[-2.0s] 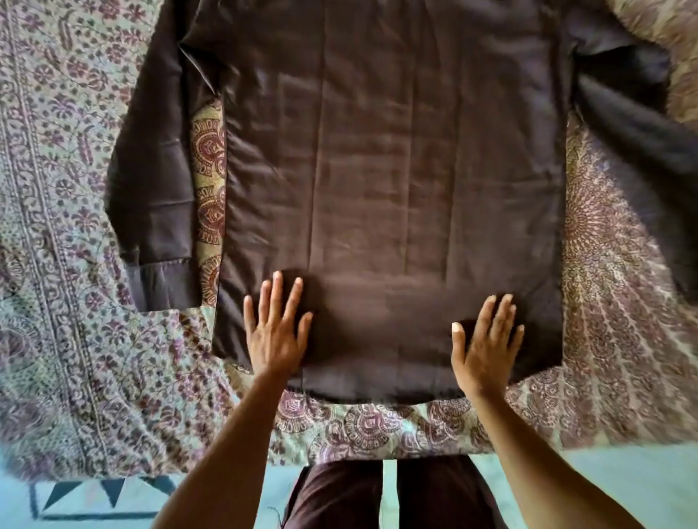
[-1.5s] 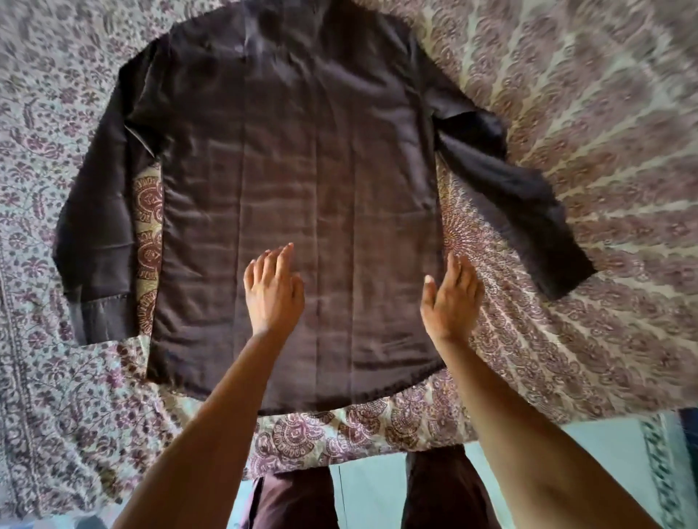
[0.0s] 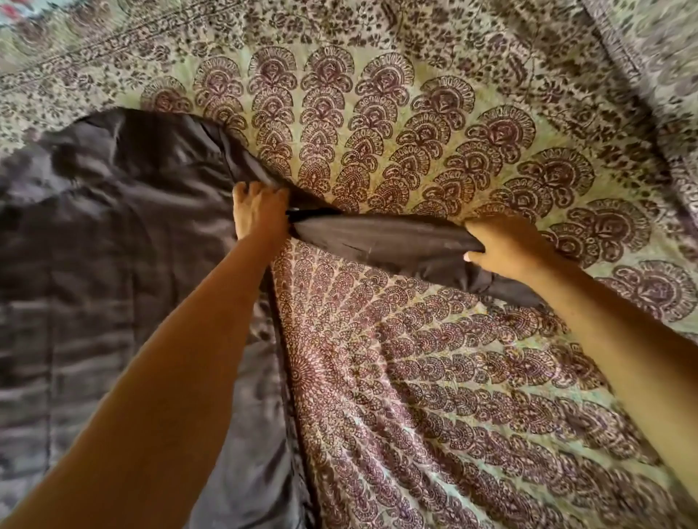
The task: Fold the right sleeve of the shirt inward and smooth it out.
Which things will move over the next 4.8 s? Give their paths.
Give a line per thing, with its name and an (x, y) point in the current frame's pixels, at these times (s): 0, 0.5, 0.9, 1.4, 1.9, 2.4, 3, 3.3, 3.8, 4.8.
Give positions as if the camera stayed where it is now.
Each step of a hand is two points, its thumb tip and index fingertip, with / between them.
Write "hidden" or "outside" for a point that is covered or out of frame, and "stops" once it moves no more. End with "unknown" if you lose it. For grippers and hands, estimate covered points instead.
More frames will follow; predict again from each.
dark brown long-sleeved shirt: (104, 322) (107, 308) (165, 294) (178, 274) (170, 317) stops
left hand: (281, 210)/(282, 198) (294, 247)/(299, 218) (332, 212)/(331, 194) (384, 189)/(374, 159) (273, 159)/(259, 139) (221, 149)/(208, 125) (256, 141)/(242, 116) (278, 147)/(261, 124) (424, 144)/(398, 117) (416, 144)/(402, 119)
right hand: (469, 253)/(472, 236) (549, 245)/(545, 210) (577, 179)/(608, 168) (601, 121)/(610, 126) (368, 162)/(367, 136) (234, 172)/(225, 137) (294, 161)/(303, 130) (375, 153)/(387, 125) (468, 143)/(485, 116) (560, 136)/(590, 112)

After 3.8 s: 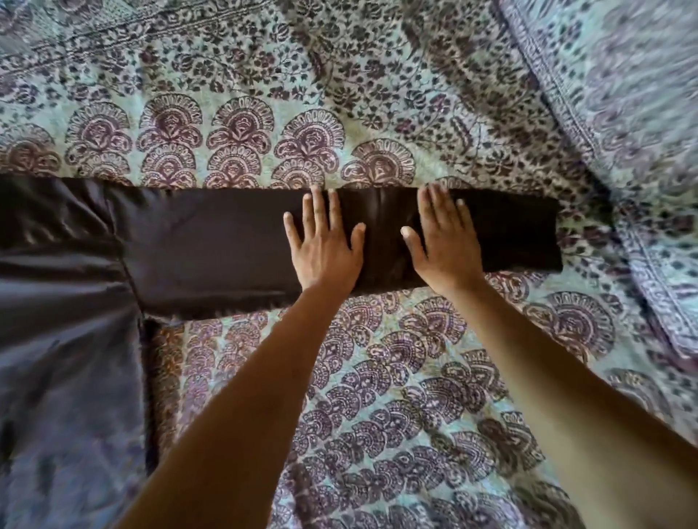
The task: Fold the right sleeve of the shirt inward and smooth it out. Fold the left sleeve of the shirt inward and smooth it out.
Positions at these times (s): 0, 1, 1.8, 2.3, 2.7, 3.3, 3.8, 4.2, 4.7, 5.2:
dark brown long-sleeved shirt: (38, 398) (38, 398) (38, 398) (38, 398) (38, 398) (38, 398) (38, 398) (4, 499) outside outside
left hand: (357, 222)/(327, 188) (348, 221)/(332, 189) (266, 335)/(203, 275) unknown
right hand: (408, 225)/(428, 190) (512, 220)/(544, 192) (400, 334)/(417, 269) unknown

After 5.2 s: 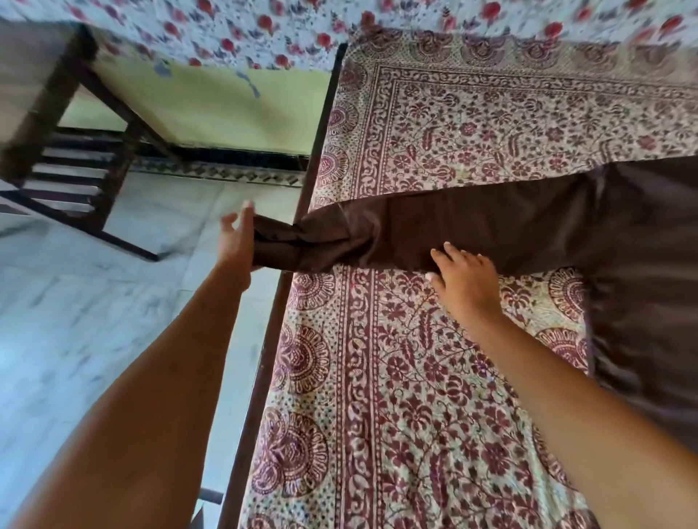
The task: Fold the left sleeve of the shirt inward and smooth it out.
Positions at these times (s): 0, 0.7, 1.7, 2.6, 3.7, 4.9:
dark brown long-sleeved shirt: (665, 327) (644, 312) outside stops
left hand: (257, 210)/(243, 216) (253, 225)/(254, 208) (440, 208)/(413, 189) (580, 232)/(580, 205) (440, 213)/(428, 184) (442, 232)/(438, 203)
right hand: (432, 272)/(436, 248) (432, 268)/(426, 251) (599, 280)/(627, 257) (603, 280)/(641, 263) (488, 236)/(497, 210) (506, 250)/(518, 223)

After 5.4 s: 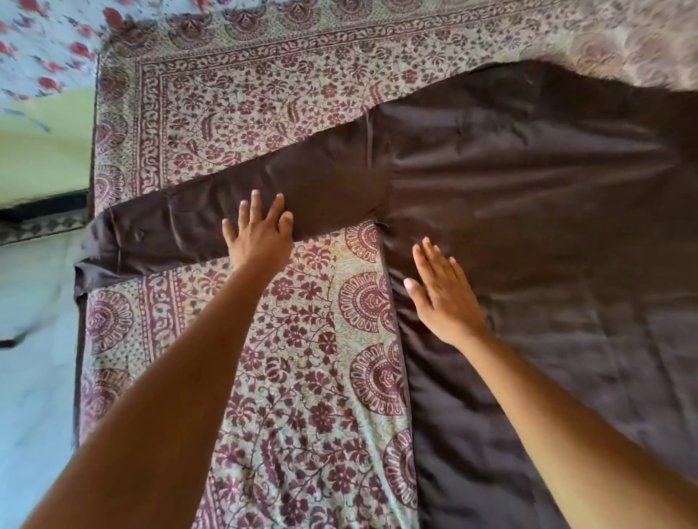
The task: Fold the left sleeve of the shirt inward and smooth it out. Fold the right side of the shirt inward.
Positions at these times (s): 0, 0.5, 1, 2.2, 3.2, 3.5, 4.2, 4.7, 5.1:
dark brown long-sleeved shirt: (567, 305) (567, 305) (567, 305) (567, 305) (567, 305) (567, 305) (567, 305) (567, 305) (587, 286)
left hand: (286, 212)/(278, 193) (433, 161)/(420, 138) (455, 106)/(446, 90) (428, 138)/(413, 114) (452, 272)/(417, 249) (409, 325)/(372, 299) (485, 477)/(426, 448) outside/(416, 521) (453, 528)/(425, 521)
right hand: (408, 280)/(416, 243) (545, 205)/(537, 176) (541, 120)/(542, 93) (484, 147)/(476, 120) (463, 230)/(450, 201) (531, 287)/(523, 255) outside (666, 491)/(647, 438) (603, 431)/(585, 395)

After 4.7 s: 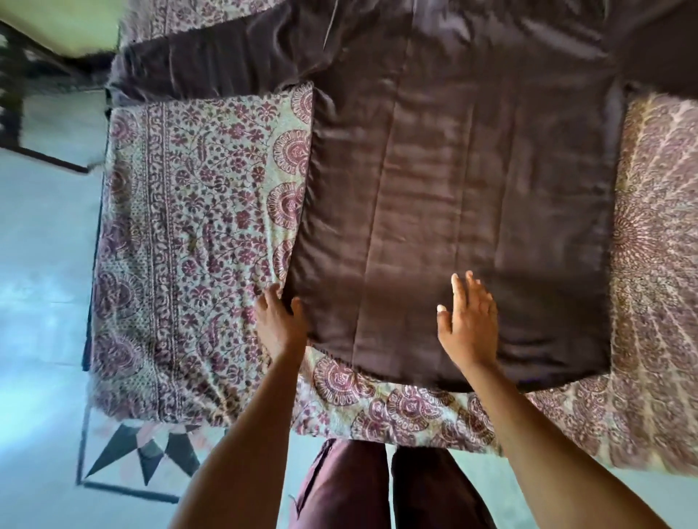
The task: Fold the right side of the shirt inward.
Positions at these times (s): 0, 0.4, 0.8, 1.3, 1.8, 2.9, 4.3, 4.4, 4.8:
dark brown long-sleeved shirt: (453, 169) (461, 169) (466, 172) (459, 158) (486, 161) (484, 159) (479, 168) stops
left hand: (295, 298)/(278, 285) (301, 298)/(290, 296) (311, 221)/(298, 208) (312, 216)/(317, 189) (343, 240)/(375, 192) (370, 345)/(386, 335) (351, 295)/(341, 294) (349, 300)/(340, 301) (340, 306)/(331, 295)
right hand: (442, 308)/(457, 284) (408, 258)/(419, 243) (315, 118)/(313, 91) (299, 92)/(307, 64) (386, 58)/(399, 13) (401, 250)/(405, 236) (393, 332)/(407, 336) (396, 326)/(413, 333) (383, 335)/(406, 345)

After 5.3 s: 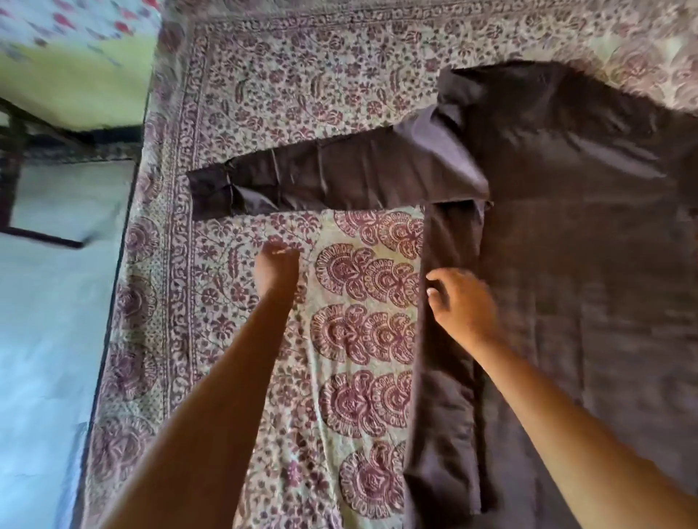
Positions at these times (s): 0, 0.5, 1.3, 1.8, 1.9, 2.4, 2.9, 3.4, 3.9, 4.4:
dark brown long-sleeved shirt: (562, 294) (492, 248) (599, 307) (542, 293) (539, 290) (558, 275) (547, 259) (534, 282) stops
left hand: (296, 251)/(288, 246) (220, 191)/(215, 189) (614, 243)/(617, 227) (499, 240)/(486, 220) (499, 238)/(487, 208) (456, 119)/(469, 104) (451, 84)/(452, 75) (464, 130)/(461, 106) (469, 306)/(452, 279) (444, 500)/(449, 453)
right hand: (432, 288)/(430, 276) (378, 226)/(392, 192) outside outside (693, 304)/outside (566, 156)/(559, 142) (527, 100)/(521, 95) (503, 222)/(521, 185) (547, 288)/(551, 255) (486, 427)/(475, 394)

